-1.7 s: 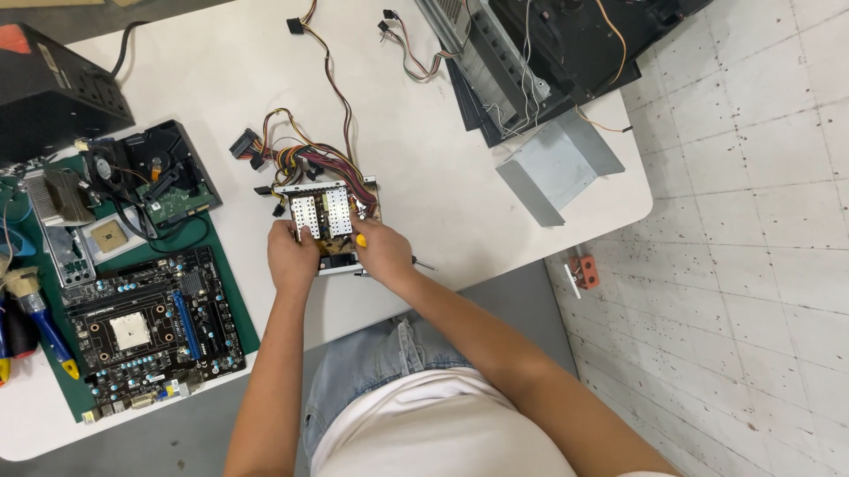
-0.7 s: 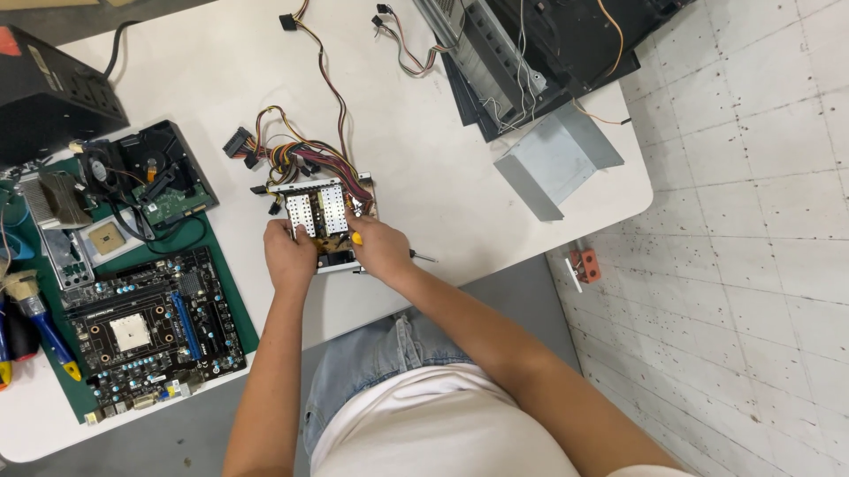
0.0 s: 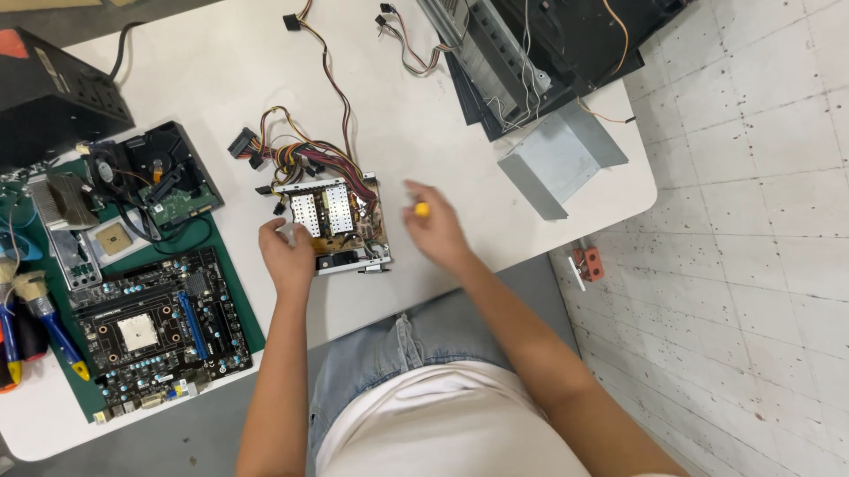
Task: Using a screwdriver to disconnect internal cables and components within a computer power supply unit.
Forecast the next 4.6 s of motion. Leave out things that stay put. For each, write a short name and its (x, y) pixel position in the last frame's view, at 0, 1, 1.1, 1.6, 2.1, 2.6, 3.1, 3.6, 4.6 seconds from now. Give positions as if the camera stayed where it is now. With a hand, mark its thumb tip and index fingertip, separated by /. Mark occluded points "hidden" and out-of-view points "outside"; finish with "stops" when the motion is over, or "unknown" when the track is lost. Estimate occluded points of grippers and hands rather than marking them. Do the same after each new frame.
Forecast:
yellow-handled screwdriver: (421, 209) (467, 235) (455, 239) (409, 273) (414, 273) (462, 259) (447, 267) (420, 276) (424, 290)
left hand: (296, 229)/(282, 224) (255, 283)/(271, 283) (255, 284)/(278, 287) (311, 298)/(322, 290) (317, 278)/(333, 304) (351, 304)/(350, 298) (357, 290)/(356, 288) (348, 281)/(352, 279) (350, 270)/(359, 272)
right hand: (406, 214)/(405, 181) (475, 232)/(482, 228) (464, 234)/(470, 230) (421, 262)/(423, 257) (433, 263)/(432, 257) (482, 247)/(480, 245) (466, 251)/(463, 253) (446, 265)/(441, 262) (440, 293)/(447, 287)

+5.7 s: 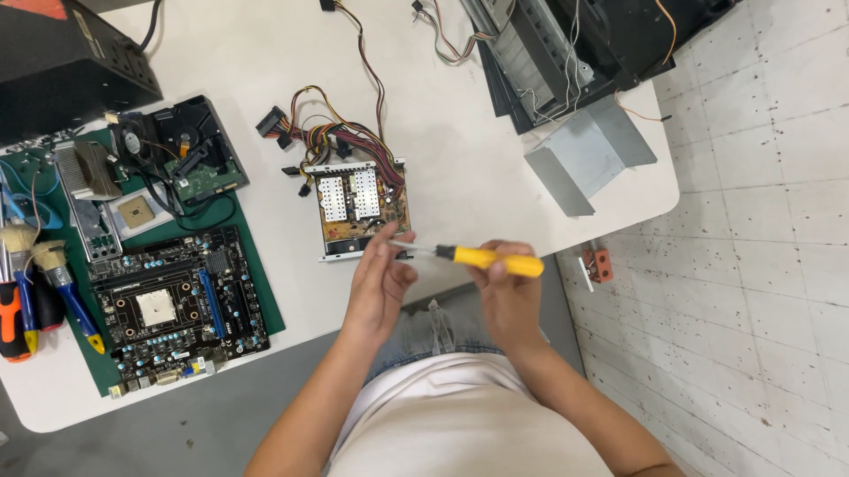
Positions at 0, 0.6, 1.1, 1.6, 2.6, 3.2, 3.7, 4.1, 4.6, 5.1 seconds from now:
yellow-handled screwdriver: (472, 257) (445, 174) (475, 174) (480, 196) (449, 158) (411, 159) (421, 159) (428, 175) stops
open power supply unit with cables: (363, 209) (363, 209) (363, 209) (363, 209) (363, 209) (367, 208) (371, 209) (376, 217) stops
left hand: (381, 244)/(393, 228) (384, 250)/(391, 245) (418, 198)/(424, 190) (419, 171)/(412, 172) (396, 137)/(391, 134) (380, 148)/(374, 142) (371, 165)/(364, 163) (394, 169)/(389, 167) (396, 163)/(392, 157) (396, 174)/(395, 169)
right hand: (496, 259)/(499, 254) (447, 172)/(454, 164) (490, 161)/(499, 161) (496, 179)/(496, 183) (424, 162)/(420, 146) (399, 160)/(400, 158) (404, 160)/(400, 149) (414, 177)/(409, 172) (419, 180)/(414, 172) (417, 188)/(414, 175)

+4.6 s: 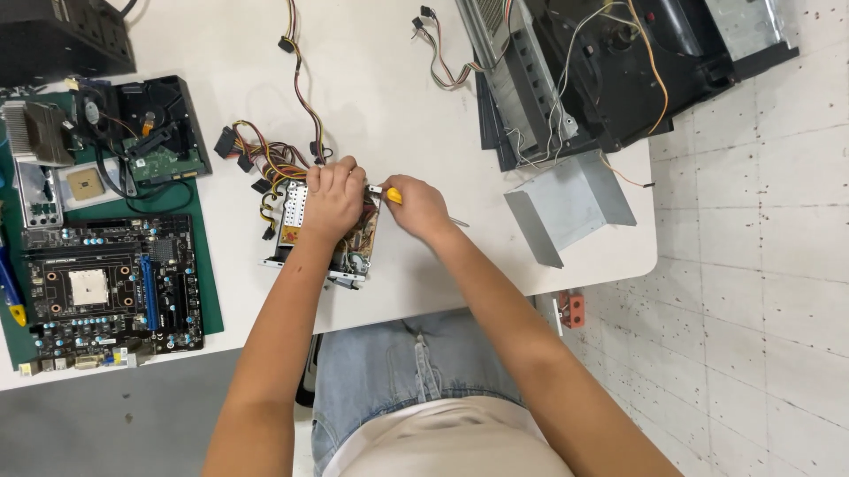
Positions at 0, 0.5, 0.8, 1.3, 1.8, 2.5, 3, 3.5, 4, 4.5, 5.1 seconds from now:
yellow-handled screwdriver: (395, 196) (395, 195) (401, 198) (466, 229) (395, 273) (363, 265) (354, 263) (355, 263) (355, 263) (353, 263) (436, 278)
left hand: (362, 178)/(359, 172) (361, 190)/(361, 184) (379, 236)/(371, 233) (428, 307)/(425, 297) (257, 240)/(258, 240) (268, 231)/(274, 227) (267, 227)/(271, 222) (269, 227)/(272, 221) (273, 227)/(277, 223) (278, 226)/(279, 222) (283, 228)/(280, 223)
right hand: (386, 199)/(383, 190) (385, 205)/(385, 192) (389, 204)/(388, 187) (448, 223)/(448, 217) (377, 270)/(373, 251) (342, 256)/(356, 246) (345, 256)/(344, 241) (348, 259)/(342, 236) (347, 260)/(343, 231) (348, 259)/(343, 229) (421, 275)/(431, 265)

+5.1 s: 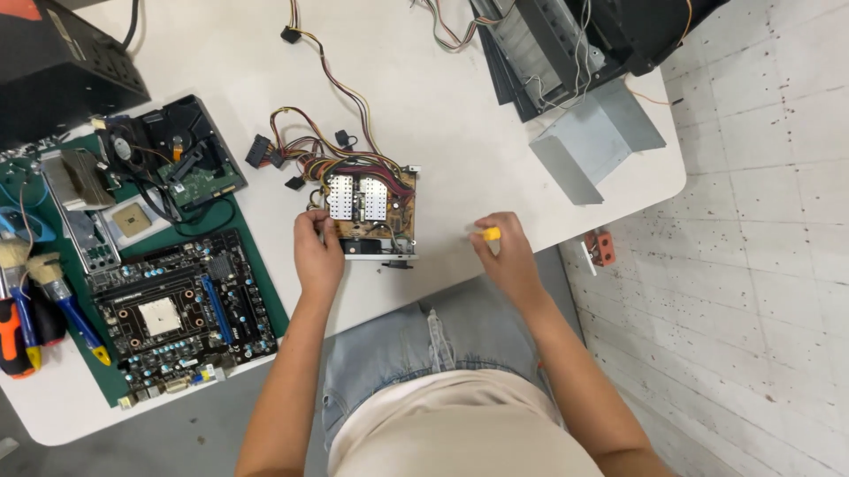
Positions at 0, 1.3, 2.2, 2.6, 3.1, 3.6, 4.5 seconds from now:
yellow-handled screwdriver: (488, 235) (393, 218) (470, 191) (511, 223) (508, 236) (508, 238) (506, 229)
left hand: (328, 220)/(325, 215) (336, 219)/(328, 215) (338, 217)/(331, 213) (414, 246)/(408, 241) (426, 256)/(421, 250) (429, 259)/(425, 254) (441, 262)/(422, 221)
right hand: (473, 235)/(479, 223) (381, 218)/(388, 216) (453, 189)/(453, 187) (526, 215)/(521, 207) (549, 225)/(533, 219) (547, 228)/(534, 219) (553, 212)/(532, 211)

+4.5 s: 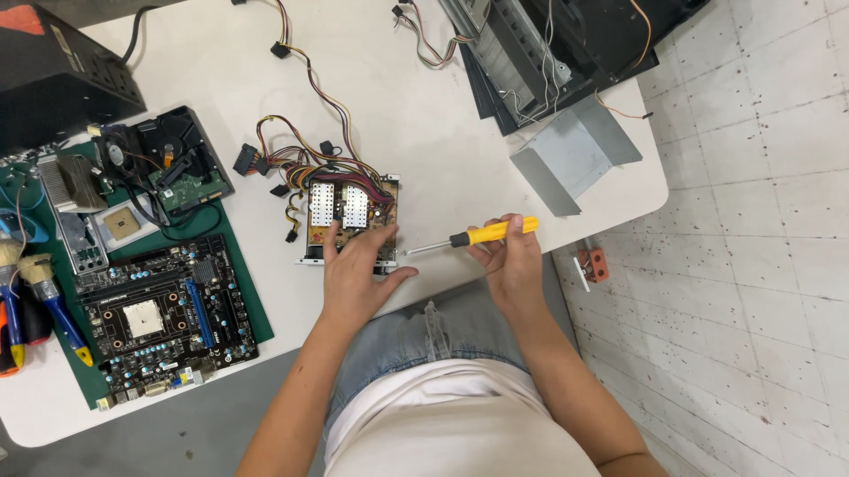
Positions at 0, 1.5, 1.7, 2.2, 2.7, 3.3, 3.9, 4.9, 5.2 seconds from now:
yellow-handled screwdriver: (476, 236) (439, 226) (431, 229) (422, 234) (419, 240) (398, 258) hidden (392, 247) (387, 241)
left hand: (413, 268)/(394, 227) (386, 252)/(383, 249) (386, 252)/(383, 249) (384, 252)/(382, 249) (383, 250)/(381, 250) (381, 247)/(384, 245) (385, 247)/(391, 239) (355, 236)/(368, 221) (357, 238)/(373, 230)
right hand: (521, 220)/(502, 219) (450, 212)/(450, 212) (436, 217)/(438, 215) (419, 228)/(424, 224) (411, 237)/(417, 233) (390, 259)/(387, 256) (389, 256)/(389, 229) (389, 251)/(405, 241) (401, 263)/(389, 245)

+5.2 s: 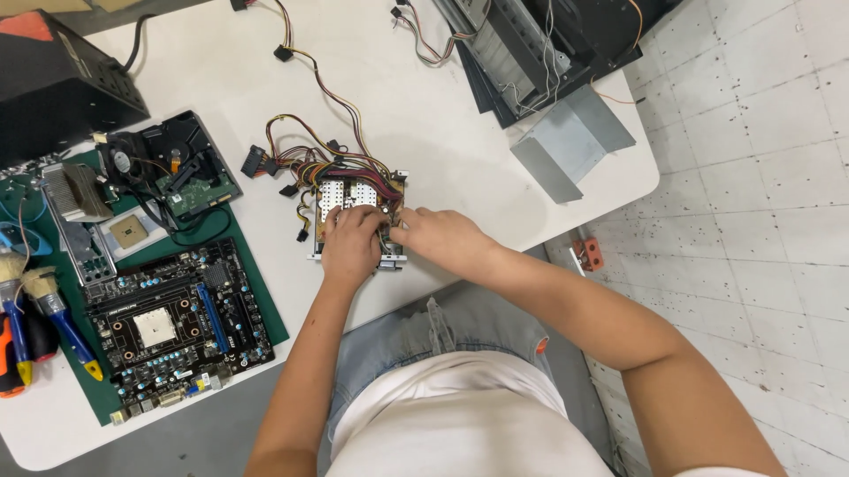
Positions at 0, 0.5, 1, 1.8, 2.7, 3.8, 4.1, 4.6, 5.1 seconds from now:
left hand: (369, 230)/(384, 221) (376, 235)/(386, 235) (384, 242)/(394, 235) (394, 244)/(392, 235) stops
right hand: (418, 247)/(406, 231) (413, 239)/(402, 225) (427, 242)/(418, 235) (426, 238)/(419, 234) (426, 240)/(415, 238) (431, 247)/(420, 239) (404, 247)/(423, 234) (430, 242)/(422, 240) (426, 243)/(416, 238)

